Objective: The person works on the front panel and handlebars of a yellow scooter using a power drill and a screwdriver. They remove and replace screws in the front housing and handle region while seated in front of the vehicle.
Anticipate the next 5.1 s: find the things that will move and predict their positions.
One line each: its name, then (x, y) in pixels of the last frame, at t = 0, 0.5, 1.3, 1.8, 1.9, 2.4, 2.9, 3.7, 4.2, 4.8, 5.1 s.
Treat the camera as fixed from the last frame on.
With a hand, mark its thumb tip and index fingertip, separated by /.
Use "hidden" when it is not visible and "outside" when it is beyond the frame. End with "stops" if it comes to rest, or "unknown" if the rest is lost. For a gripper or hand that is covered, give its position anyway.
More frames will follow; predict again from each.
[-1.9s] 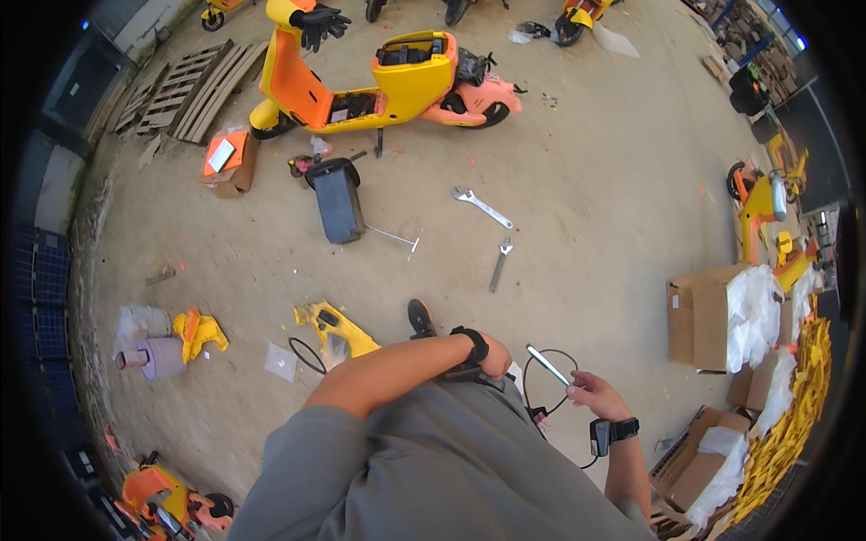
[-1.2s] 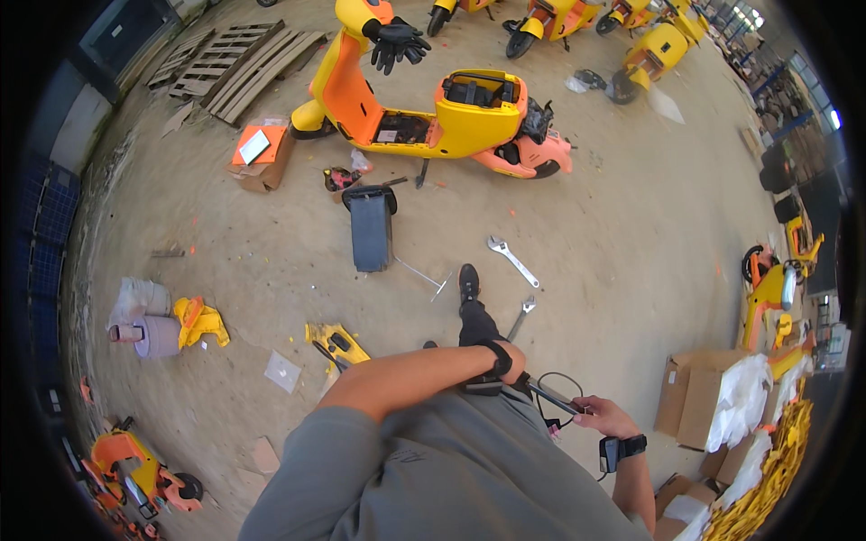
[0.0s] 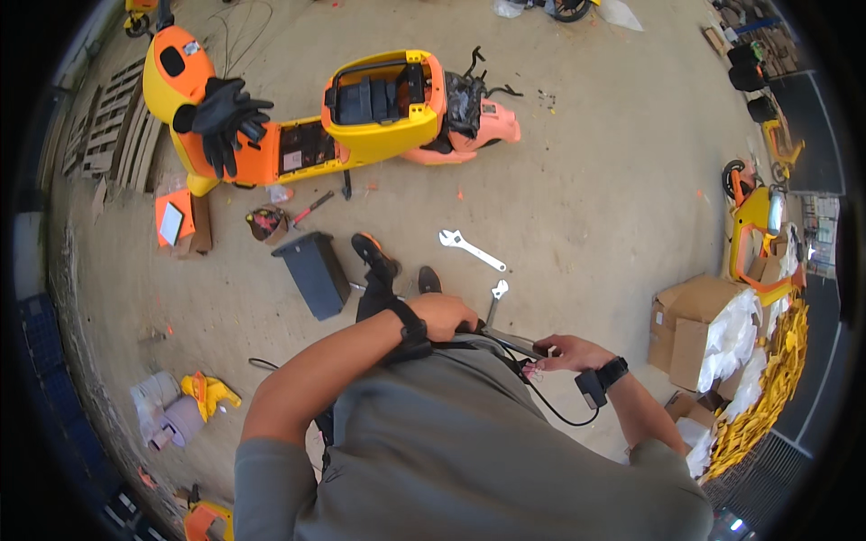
smartphone: (511, 341) (457, 284) hidden hidden hidden hidden hidden hidden hidden hidden hidden
black work glove with red cuff: (230, 111) (230, 111) (230, 111) (243, 119) (246, 121) (238, 90) (361, 73) (283, 91) (213, 90) (252, 123) (330, 129)
black work glove with red cuff: (218, 143) (218, 143) (218, 143) (237, 152) (241, 151) (252, 101) (396, 89) (383, 54) (406, 27) (363, 16) (365, 49)
left hand: (449, 329)/(470, 328) (417, 249)/(427, 246) (388, 137)/(389, 131) (217, 132)/(207, 152) (221, 134)/(211, 147) (240, 102)/(233, 88) (336, 85)/(336, 62) (271, 101)/(275, 91) (194, 99)/(200, 88) (234, 129)/(240, 102) (303, 134)/(312, 122)
right hand: (535, 365)/(536, 349) (482, 319)/(487, 298) (482, 182)/(484, 176) (458, 96)/(453, 93) (458, 92)/(453, 88) (430, 70)/(422, 53) (406, 81)/(388, 57) (405, 39)/(397, 41) (440, 18)/outside outside (376, 23)/(377, 31)

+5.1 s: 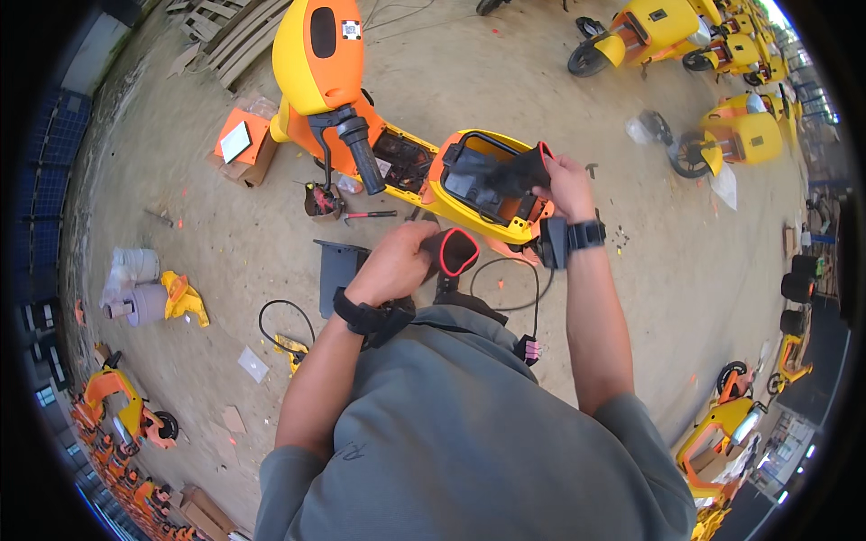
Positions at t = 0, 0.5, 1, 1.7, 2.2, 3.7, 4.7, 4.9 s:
black work glove with red cuff: (451, 257) (444, 258) (437, 246) (432, 248) (439, 253) (427, 237) (454, 240) (444, 224)
black work glove with red cuff: (518, 173) (483, 224) (491, 262) (472, 265) (462, 269) (494, 251) (506, 266) (511, 261)
left hand: (427, 252)/(439, 243) (428, 250)/(432, 241) (402, 242)/(413, 232) (404, 241)/(402, 224) (436, 242)/(428, 237) (402, 207)/(402, 208) (482, 256)/(493, 242) (480, 249)/(479, 229)
right hand: (543, 156)/(539, 161) (496, 224)/(485, 216) (490, 238)/(471, 231) (450, 238)/(451, 247) (437, 239)/(442, 236) (486, 228)/(481, 221) (487, 227)/(486, 223) (488, 219)/(487, 216)

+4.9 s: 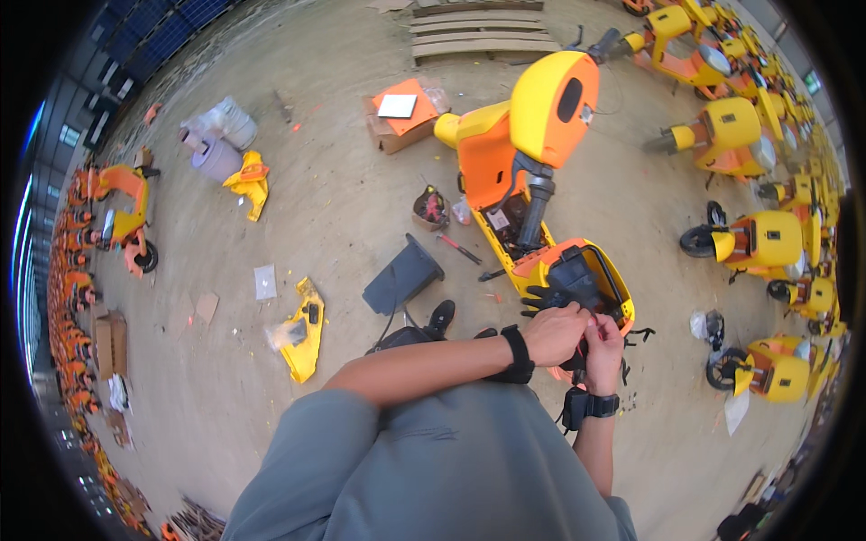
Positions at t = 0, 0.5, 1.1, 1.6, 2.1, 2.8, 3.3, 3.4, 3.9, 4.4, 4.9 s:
black work glove with red cuff: (548, 302) (543, 291) (549, 273) (566, 291) (553, 264) (521, 282) (522, 261) (538, 270) (551, 259) (562, 276) (571, 291)
left hand: (570, 336)/(579, 322) (568, 326)/(564, 327) (568, 293)/(571, 285) (583, 326)/(581, 326) (555, 273)/(561, 271) (535, 293)/(531, 295) (537, 263)/(540, 267) (551, 275)/(550, 276) (559, 246)/(564, 255) (560, 266)/(559, 281) (581, 271)/(578, 284)
right hand: (587, 319)/(586, 317) (576, 309)/(573, 311) (576, 305)/(575, 305) (594, 292)/(592, 293) (565, 295)/(561, 299) (528, 286)/(525, 288) (514, 290)/(522, 284) (529, 295)/(535, 292) (539, 310)/(537, 308) (565, 283)/(567, 276) (560, 285)/(564, 289)

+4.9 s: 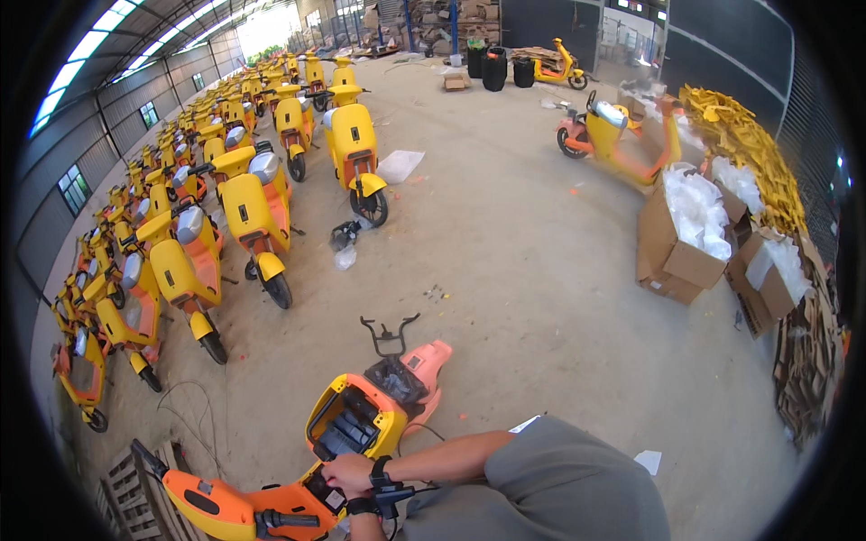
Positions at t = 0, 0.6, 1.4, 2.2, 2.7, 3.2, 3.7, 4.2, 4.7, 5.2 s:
black work glove with red cuff: (338, 467) (324, 463) (319, 504) (351, 512) (342, 522) (363, 502) (396, 507) (422, 527) outside outside
black work glove with red cuff: hidden hidden (391, 483) (366, 477) (351, 463) (372, 445) (399, 492) (396, 515) outside outside
left hand: (322, 458)/(336, 449) (293, 458)/(307, 431) (315, 484)/(296, 468) (335, 483)/(356, 479) (340, 495)/(347, 489) (352, 475)/(345, 470) (385, 492)/(387, 493) (415, 514)/(405, 519) (410, 540)/outside outside
right hand: (332, 490)/(333, 485) (367, 481)/(356, 471) (348, 462)/(345, 467) (359, 464)/(350, 462) (343, 425)/(341, 430) (359, 440)/(359, 442) (392, 493)/(385, 493) (389, 512)/(392, 510) (378, 532)/(376, 533) outside

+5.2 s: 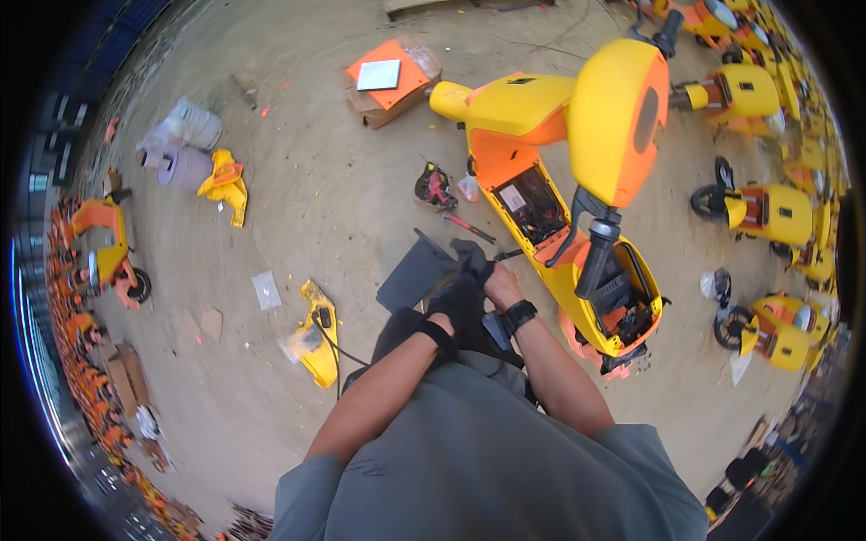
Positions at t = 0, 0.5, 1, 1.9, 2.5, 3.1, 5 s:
black work glove with red cuff: (460, 303) (459, 285) (423, 258) (433, 268) (416, 187) (413, 229) (413, 195)
black work glove with red cuff: (472, 260) (492, 232) (485, 218) (476, 213) (459, 190) (442, 245) (440, 217)
left hand: (490, 299)/(479, 288) (478, 286)/(481, 287) (438, 274)/(443, 273) (447, 282)/(450, 286) (448, 187)/(446, 178) (427, 237)/(437, 231) (429, 212)/(446, 216)
right hand: (471, 266)/(468, 274) (485, 250)/(485, 253) (484, 207)/(503, 194) (481, 192)/(479, 176) (445, 178)/(463, 160) (421, 257)/(419, 249) (438, 214)/(442, 204)

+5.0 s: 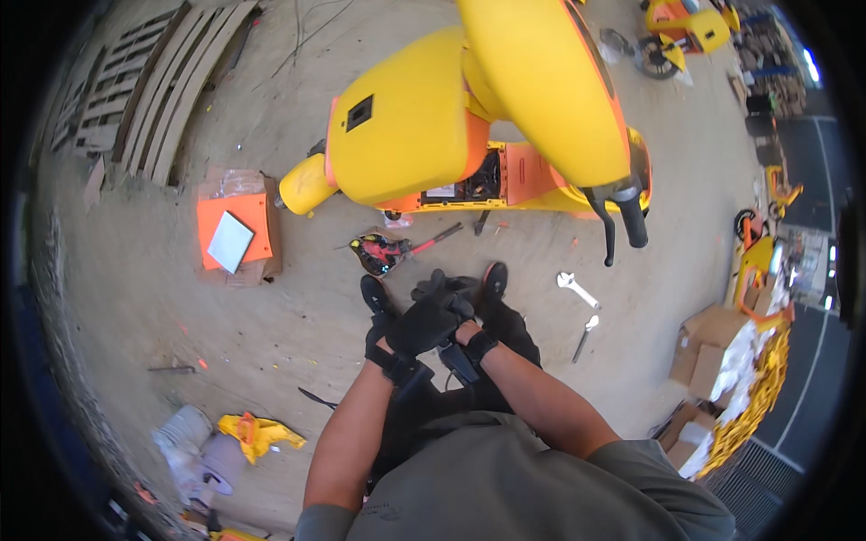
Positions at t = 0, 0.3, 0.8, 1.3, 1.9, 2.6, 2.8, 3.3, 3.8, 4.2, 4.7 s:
black work glove with red cuff: (422, 325) (450, 312) (432, 184) (427, 159) (419, 154) (433, 164) (430, 163) (438, 168) (443, 231) (466, 246) (461, 260)
black work glove with red cuff: (444, 293) (453, 284) (497, 198) (497, 136) (486, 133) (481, 116) (484, 113) (483, 141) (502, 196) (507, 191) (512, 199)
left hand: (454, 320)/(464, 303) (479, 307)/(487, 296) (476, 144)/(451, 105) (458, 117)/(439, 86) (470, 116)/(447, 86) (481, 139)/(452, 93) (478, 139)/(446, 93) (478, 139)/(456, 96) (465, 207)/(456, 193) (489, 227)/(485, 232) (482, 256)/(485, 249)
right hand: (441, 297)/(428, 282) (444, 274)/(436, 259) (477, 190)/(483, 154) (474, 122)/(474, 104) (469, 110)/(463, 92) (460, 102)/(457, 95) (460, 99)/(455, 95) (511, 141)/(464, 117) (519, 161)/(505, 139) (534, 163)/(523, 143) (542, 173)/(520, 150)

